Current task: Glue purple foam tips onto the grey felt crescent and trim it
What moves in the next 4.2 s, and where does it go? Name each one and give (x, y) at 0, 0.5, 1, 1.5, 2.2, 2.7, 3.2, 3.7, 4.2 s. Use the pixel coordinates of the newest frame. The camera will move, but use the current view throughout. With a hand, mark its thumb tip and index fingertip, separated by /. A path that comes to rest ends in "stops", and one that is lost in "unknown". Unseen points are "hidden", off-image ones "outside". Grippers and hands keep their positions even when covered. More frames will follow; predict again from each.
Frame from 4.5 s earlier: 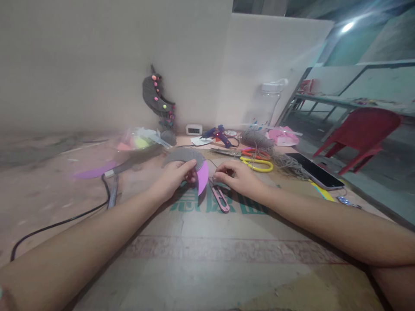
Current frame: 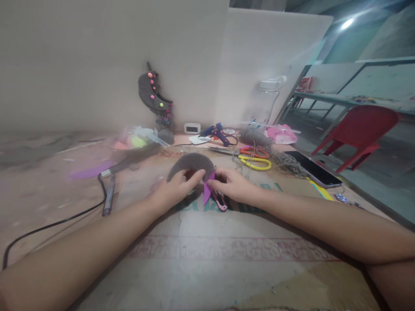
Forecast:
grey crescent with purple tip: (195, 162) (195, 160) (194, 159) (191, 158) (185, 152) (187, 153) (189, 154) (196, 160) (195, 161)
right hand: (208, 183)/(209, 187) (214, 183)/(211, 187) (207, 181)/(212, 187) (211, 179)/(211, 186) (208, 183)/(207, 182) (212, 181)/(213, 179) (209, 173)/(212, 180) (206, 178)/(210, 181) (208, 170)/(216, 181)

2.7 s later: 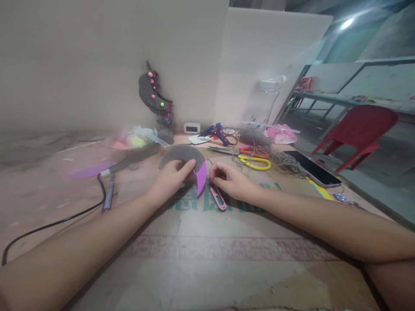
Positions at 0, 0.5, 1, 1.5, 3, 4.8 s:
grey crescent with purple tip: (187, 153) (189, 154) (195, 160) stops
left hand: (196, 160)/(190, 175) (198, 162)/(191, 178) (205, 171)/(198, 183) stops
right hand: (211, 181)/(213, 179) (208, 173)/(212, 179) (206, 178)/(210, 180) (208, 170)/(216, 180) (209, 168)/(214, 175) (209, 172)/(212, 175)

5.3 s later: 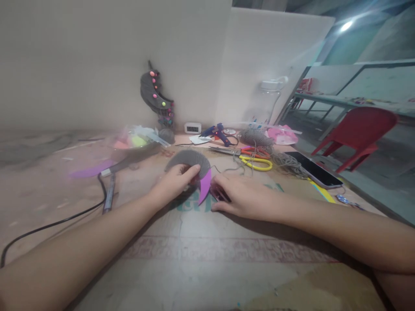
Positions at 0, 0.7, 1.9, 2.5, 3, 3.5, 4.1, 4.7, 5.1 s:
pink thread snips: (219, 195) (219, 170) (218, 170) (218, 171) (217, 171) (217, 171) (218, 170) (216, 173) (215, 172)
right hand: (215, 208)/(219, 195) (223, 172)/(211, 165) (221, 169)/(215, 166) (220, 170)/(214, 168) (221, 172)/(213, 166) (220, 172)/(213, 168) (222, 171)/(214, 165) (221, 173)/(213, 167) (220, 174)/(213, 168)

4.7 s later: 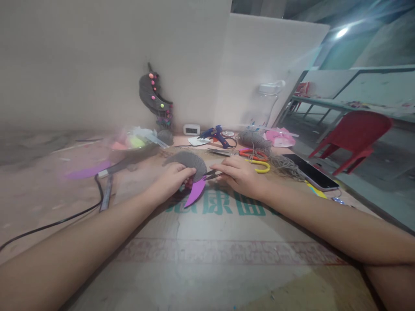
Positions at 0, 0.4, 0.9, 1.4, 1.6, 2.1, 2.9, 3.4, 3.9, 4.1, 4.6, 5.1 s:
grey crescent with purple tip: (191, 160) (192, 160) (192, 160) (190, 159) (191, 159) (194, 163) (202, 165) (201, 165) (201, 152) (197, 156) stops
pink thread snips: (213, 175) (213, 174) (214, 174) (219, 174) (207, 216) (215, 223) stops
left hand: (196, 170)/(191, 183) (197, 170)/(192, 184) (197, 170)/(192, 184) (197, 169)/(192, 183) (196, 167)/(191, 181) (201, 172)/(196, 186) (205, 178)/(207, 169) (204, 176)/(203, 179) (201, 171)/(195, 184) (202, 167)/(196, 174) (198, 165)/(193, 174) (199, 165)/(194, 176)
right hand: (218, 175)/(211, 169) (217, 175)/(211, 170) (217, 175)/(211, 171) (224, 179)/(213, 169) (211, 223)/(203, 203) (208, 178)/(212, 184) (211, 177)/(214, 186) (208, 181)/(211, 189) (215, 166)/(216, 173) (211, 174)/(212, 178) (215, 169)/(211, 159) (210, 176)/(209, 182)

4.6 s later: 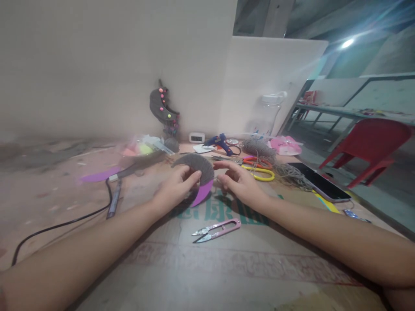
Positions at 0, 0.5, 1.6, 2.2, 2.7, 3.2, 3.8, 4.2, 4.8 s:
grey crescent with purple tip: (199, 164) (200, 164) (203, 166) (198, 167) (197, 171) (196, 171) (196, 172) (193, 170) (190, 168)
blue hot glue gun: (219, 142) (219, 142) (219, 142) (219, 142) (219, 142) (219, 142) (221, 138) (242, 135) (233, 173)
left hand: (202, 171)/(197, 180) (202, 172)/(197, 183) (204, 175)/(202, 191) (200, 173)/(200, 187) (200, 173)/(197, 186) unknown
right hand: (218, 176)/(214, 166) (213, 182)/(212, 188) (209, 199)/(207, 198) (220, 172)/(217, 171) (225, 169)/(224, 170) (240, 156)/(238, 152) (222, 149)/(224, 146) (234, 150)/(231, 154) (227, 188)/(231, 187)

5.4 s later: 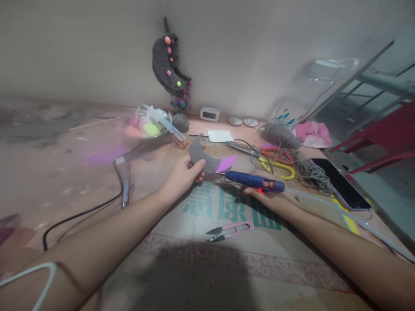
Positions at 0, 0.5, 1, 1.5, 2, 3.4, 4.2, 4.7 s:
grey crescent with purple tip: (204, 160) (204, 159) (204, 159) (204, 159) (205, 161) (209, 165) stops
blue hot glue gun: (255, 181) (254, 182) (254, 182) (255, 181) (257, 179) (260, 172) (255, 120) (244, 124)
left hand: (207, 161)/(202, 166) (207, 161)/(203, 166) (205, 161)/(203, 166) (207, 161)/(203, 167) (207, 162)/(203, 167) (210, 167)/(205, 174) (215, 168)/(208, 173) (214, 168)/(207, 173)
right hand: (241, 188)/(247, 187) (240, 188)/(246, 187) (240, 187)/(246, 188) (242, 185)/(248, 187) (243, 185)/(247, 187) (247, 175)/(249, 177) (248, 126)/(246, 126) (241, 130)/(244, 128)

